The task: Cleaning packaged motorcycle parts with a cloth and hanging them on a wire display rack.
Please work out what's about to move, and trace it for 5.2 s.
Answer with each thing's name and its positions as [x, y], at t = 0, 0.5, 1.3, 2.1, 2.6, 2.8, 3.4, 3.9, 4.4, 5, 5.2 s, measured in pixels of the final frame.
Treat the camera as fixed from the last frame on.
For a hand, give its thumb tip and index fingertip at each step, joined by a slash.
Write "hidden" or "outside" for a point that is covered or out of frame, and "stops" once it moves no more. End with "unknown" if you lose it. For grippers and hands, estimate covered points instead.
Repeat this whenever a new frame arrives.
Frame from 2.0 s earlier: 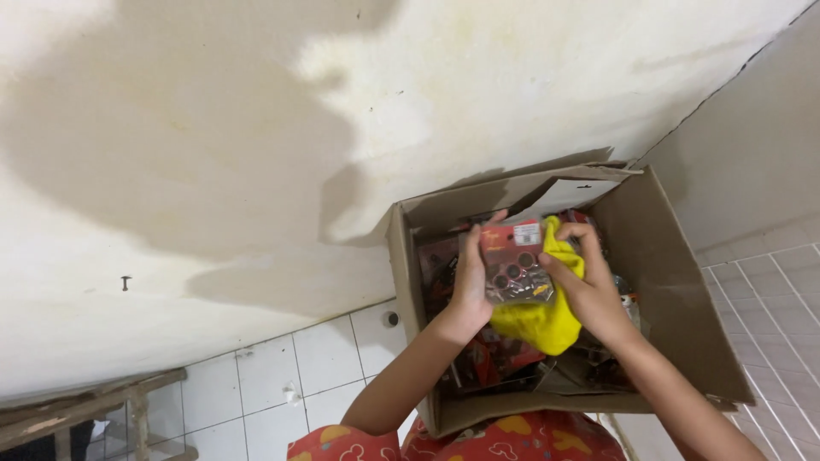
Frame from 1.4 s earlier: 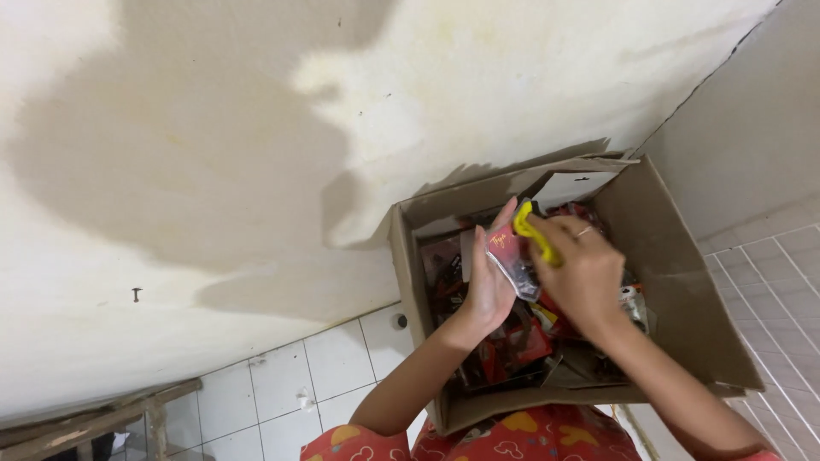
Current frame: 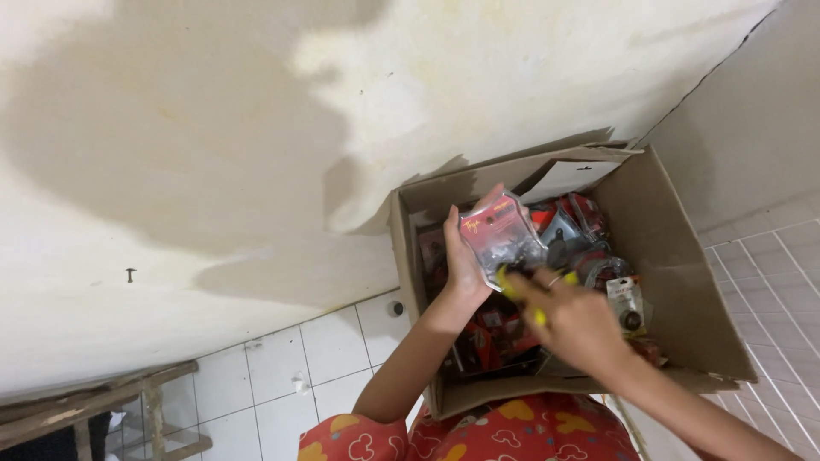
red blister pack of rollers: [502, 241] [504, 237] [491, 234] [483, 234] [494, 243] [492, 227] [501, 241] [521, 281] [510, 298] [506, 267] [506, 288]
yellow cloth: [525, 292] [507, 274] [519, 277] [509, 277] [576, 241] [502, 285] [526, 314] [541, 251] [583, 262] [532, 230] [590, 264]
left hand: [453, 207]/[499, 186] [458, 208]/[500, 186] [444, 221]/[482, 190] [448, 217]/[484, 188] [467, 214]/[499, 200] [459, 205]/[497, 195] [466, 213]/[506, 193] [501, 235]/[524, 242] [495, 231]/[512, 237] [484, 231]/[506, 222] [494, 221]/[529, 206]
right hand: [527, 304]/[510, 280] [509, 294]/[501, 277] [515, 244]/[503, 235] [506, 224]/[495, 217] [510, 208]/[503, 204] [486, 243]/[472, 237] [516, 287]/[503, 284] [530, 243]/[524, 241] [496, 238]/[493, 235] [515, 217]/[515, 215] [490, 237]/[488, 234]

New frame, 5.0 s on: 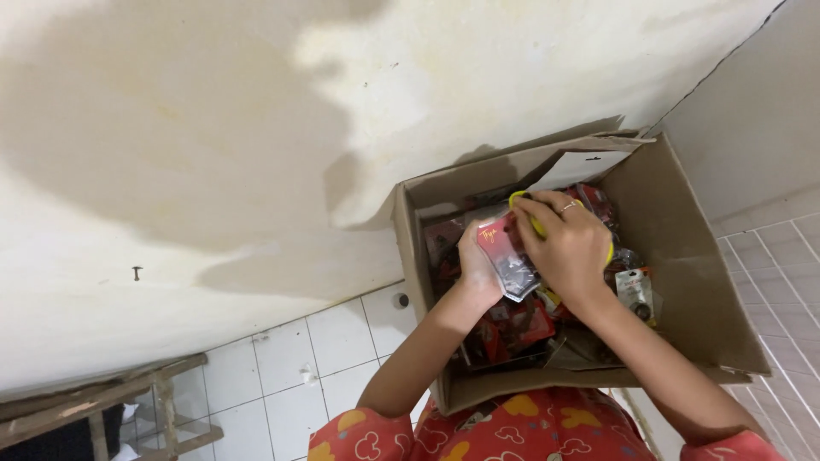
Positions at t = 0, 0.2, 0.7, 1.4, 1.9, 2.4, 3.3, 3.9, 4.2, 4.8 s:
red blister pack of rollers: [510, 257] [510, 279] [506, 257] [507, 242] [507, 231] [503, 241] [507, 244] [513, 262] [515, 254] [507, 244]
yellow cloth: [537, 220] [596, 254] [533, 226] [597, 260] [582, 285] [566, 299] [569, 304] [548, 284] [552, 281] [543, 328]
left hand: [488, 222]/[510, 212] [498, 211]/[533, 196] [488, 220]/[501, 224] [498, 215]/[537, 192] [461, 207]/[511, 187] [465, 215]/[510, 185] [465, 215]/[515, 187] [493, 218]/[518, 216] [493, 216]/[510, 226] [471, 222]/[511, 192]
right hand: [519, 207]/[519, 205] [494, 227]/[491, 225] [512, 215]/[511, 209] [482, 234]/[478, 230] [510, 282]/[508, 278] [561, 271]/[558, 267] [558, 271]/[552, 268] [528, 227]/[522, 225] [535, 234]/[539, 231] [532, 280]/[531, 274]

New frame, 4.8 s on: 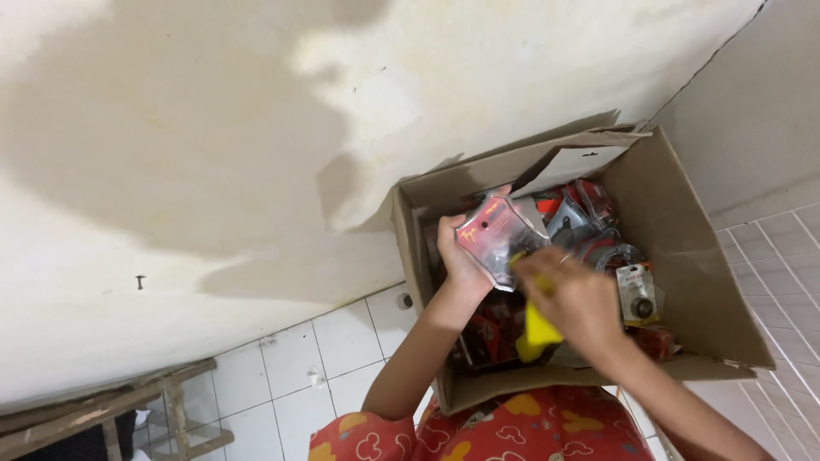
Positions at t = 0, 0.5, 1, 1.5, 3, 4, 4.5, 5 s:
yellow cloth: [538, 323] [538, 303] [519, 292] [525, 289] [512, 298] [618, 307] [507, 297] [528, 302]
left hand: [462, 218]/[502, 187] [461, 220]/[501, 190] [452, 209]/[501, 185] [469, 214]/[503, 182] [473, 195]/[508, 192] [460, 201]/[508, 184] [457, 199]/[511, 199] [475, 206]/[514, 225]
right hand: [526, 275]/[525, 269] [530, 247]/[526, 243] [502, 267]/[495, 264] [508, 223]/[508, 216] [488, 254]/[473, 242] [528, 281]/[519, 270] [489, 265]/[484, 263] [516, 266]/[504, 255]

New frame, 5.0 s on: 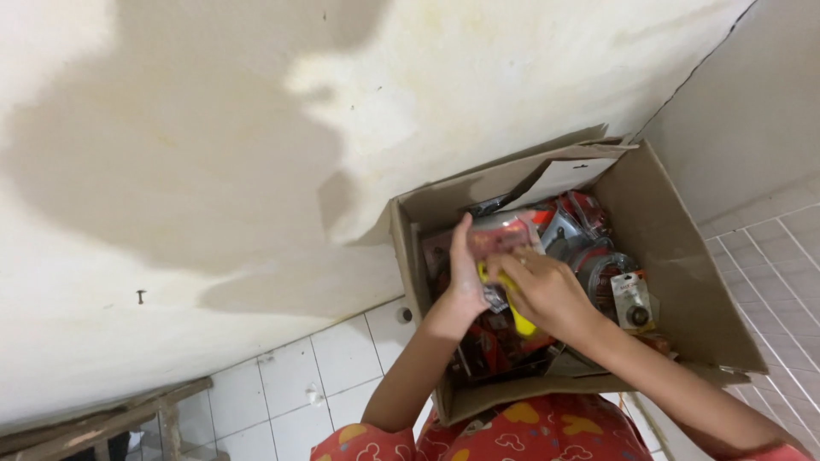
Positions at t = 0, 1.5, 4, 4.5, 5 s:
red blister pack of rollers: [502, 248] [486, 255] hidden hidden hidden
yellow cloth: [518, 307] [530, 325] hidden hidden [584, 348]
left hand: [464, 218]/[502, 235] [443, 224]/[494, 206] unknown
right hand: [505, 273]/[493, 263] [519, 291]/[518, 289] unknown

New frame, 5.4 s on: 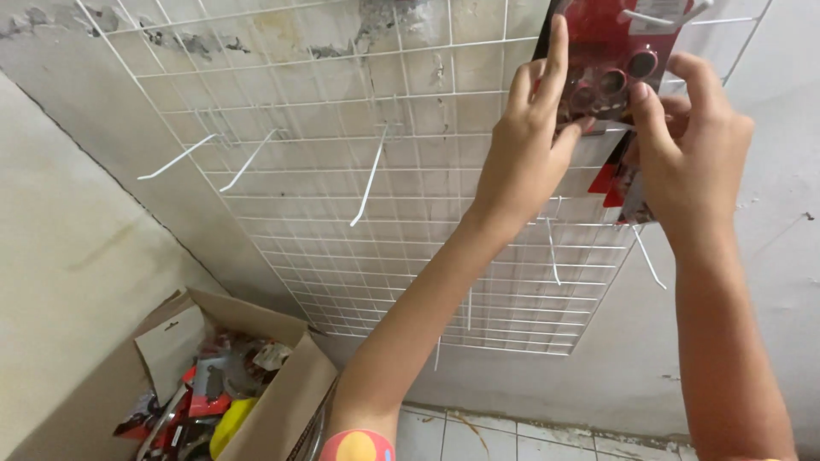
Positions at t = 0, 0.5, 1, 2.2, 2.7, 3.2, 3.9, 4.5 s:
yellow cloth: [232, 426] [232, 426] [232, 426] [172, 430] [186, 404] [148, 428] [157, 430] [167, 391]
left hand: [578, 125]/[559, 28] [523, 227]/[539, 215] outside [85, 429]/[97, 412] [101, 458]/[124, 432] outside/[71, 435] [44, 441]/[50, 434] [105, 440]/[92, 437]

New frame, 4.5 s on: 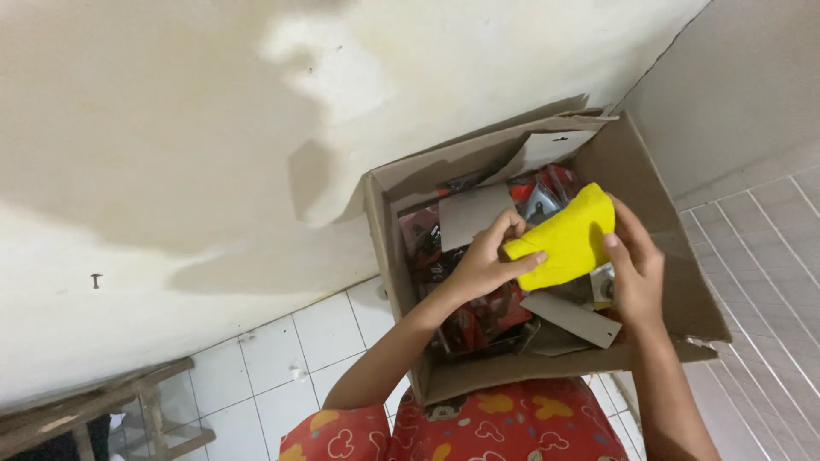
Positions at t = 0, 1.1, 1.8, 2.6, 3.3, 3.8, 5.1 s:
yellow cloth: [564, 241] [599, 258] [680, 251] [588, 308] [573, 264] [544, 255] [471, 288]
red blister pack of metal parts: hidden hidden [508, 293] [517, 259] [508, 285] [485, 259] [478, 234]
left hand: [536, 258]/[521, 241] [524, 229]/[537, 229] [498, 284]/[494, 292] [490, 246]/[494, 238] [482, 256]/[515, 227] [438, 227]/[478, 199] [434, 229]/[460, 194]
right hand: [608, 232]/[609, 205] [611, 271]/[639, 226] [709, 252]/[675, 206] [592, 311]/[570, 260] [575, 282]/[568, 239] [529, 258]/[530, 235] [457, 293]/[456, 266]

